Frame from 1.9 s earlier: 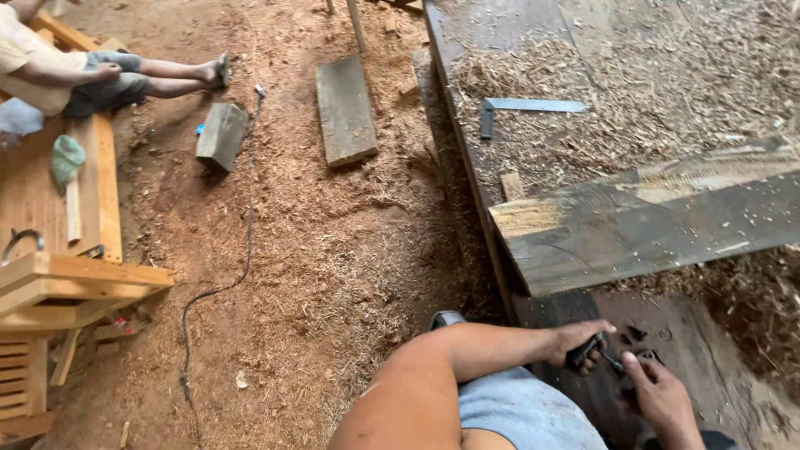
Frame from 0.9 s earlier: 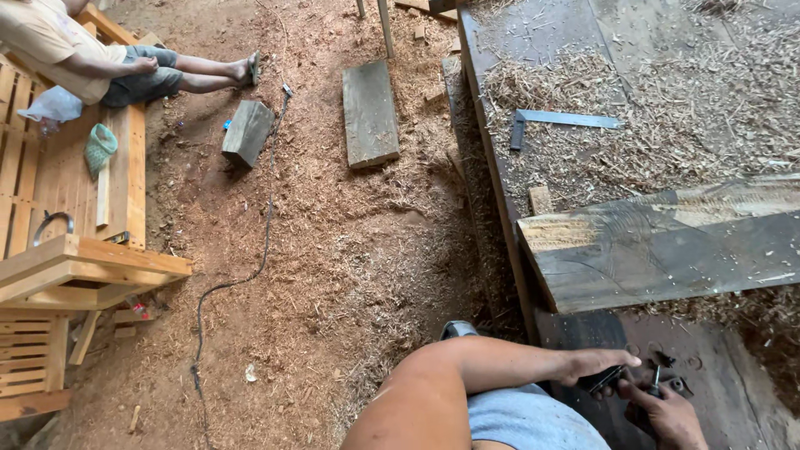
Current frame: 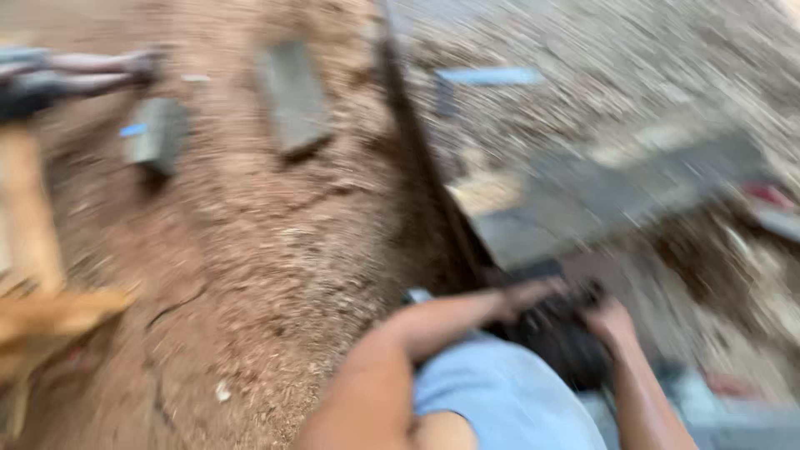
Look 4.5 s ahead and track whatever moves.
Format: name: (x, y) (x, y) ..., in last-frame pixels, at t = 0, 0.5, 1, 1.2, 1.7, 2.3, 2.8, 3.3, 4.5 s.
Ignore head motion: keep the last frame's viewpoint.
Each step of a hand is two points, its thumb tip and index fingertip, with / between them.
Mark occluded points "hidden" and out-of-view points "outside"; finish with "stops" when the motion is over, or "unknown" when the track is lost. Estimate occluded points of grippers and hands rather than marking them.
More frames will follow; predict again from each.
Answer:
black metal planer blade holder: (540, 312) (527, 331) (550, 332) (552, 332) (553, 331) (552, 332) (554, 329) (565, 323) (579, 327)
black-handled screwdriver: (597, 317) (602, 322) (585, 340) (582, 341) (588, 348) (583, 349) (601, 353) (579, 372) (594, 358)
left hand: (565, 289)/(573, 302) (542, 323)/(550, 320) (556, 321)/(573, 318) (559, 326)/(574, 321) (561, 323)/(577, 316) (554, 339)/(572, 326) (557, 332)/(569, 315) (570, 334)/(579, 314) (579, 341)/(585, 327)
right hand: (570, 310)/(590, 307) (594, 331)/(605, 324) (569, 340)/(575, 344) (574, 339)/(579, 332) (573, 350)/(577, 341) (575, 347)/(581, 350) (586, 350)/(592, 348) (582, 361)/(567, 365) (591, 365)/(588, 359)

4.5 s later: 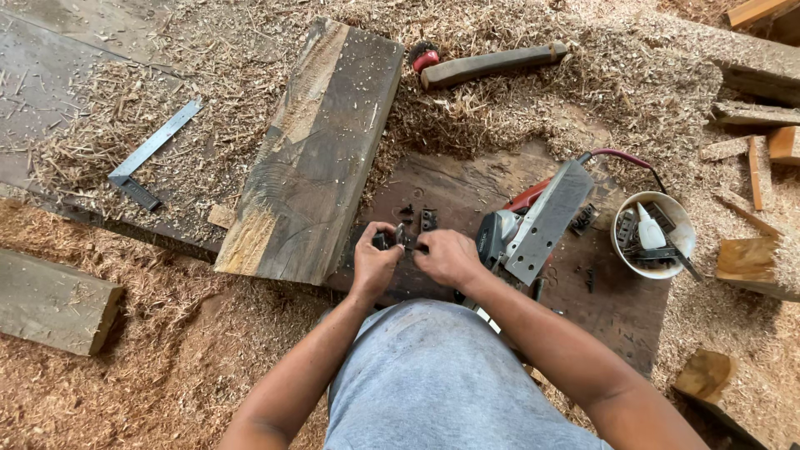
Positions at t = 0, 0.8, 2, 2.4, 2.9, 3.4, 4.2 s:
black-handled screwdriver: (421, 247) (421, 250) (424, 247) (421, 250) (429, 257) (419, 249) (420, 225)
left hand: (401, 248)/(395, 235) (407, 256)/(400, 239) (406, 259)/(400, 239) (406, 256)/(401, 240) (410, 259)/(406, 241) (406, 252)/(401, 237) (406, 227)/(401, 215)
right hand: (422, 256)/(420, 251) (423, 259)/(422, 257) (424, 257)/(424, 253) (421, 261)/(423, 253) (422, 265)/(425, 264) (415, 265)/(414, 253) (416, 232)/(417, 225)

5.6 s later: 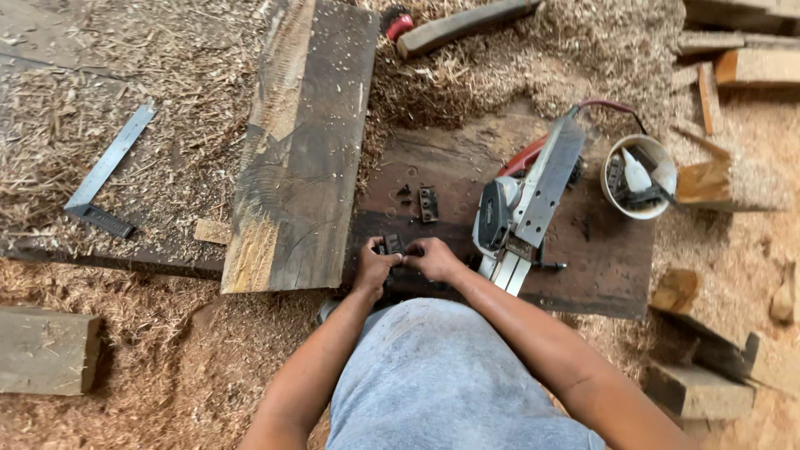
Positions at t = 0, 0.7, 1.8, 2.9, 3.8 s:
black metal planer blade holder: (390, 247) (403, 255) (408, 288) (533, 276) (594, 271)
black-handled screwdriver: (415, 251) (433, 263) hidden (570, 267) (632, 295)
left hand: (401, 256)/(391, 243) (414, 262)/(409, 250) (418, 263)/(401, 253) (546, 262)/(530, 243) (612, 268)/(597, 251)
right hand: (405, 263)/(409, 255) (421, 270)/(421, 265) (621, 174)/(620, 171) (569, 272)/(568, 268) (626, 267)/(614, 258)

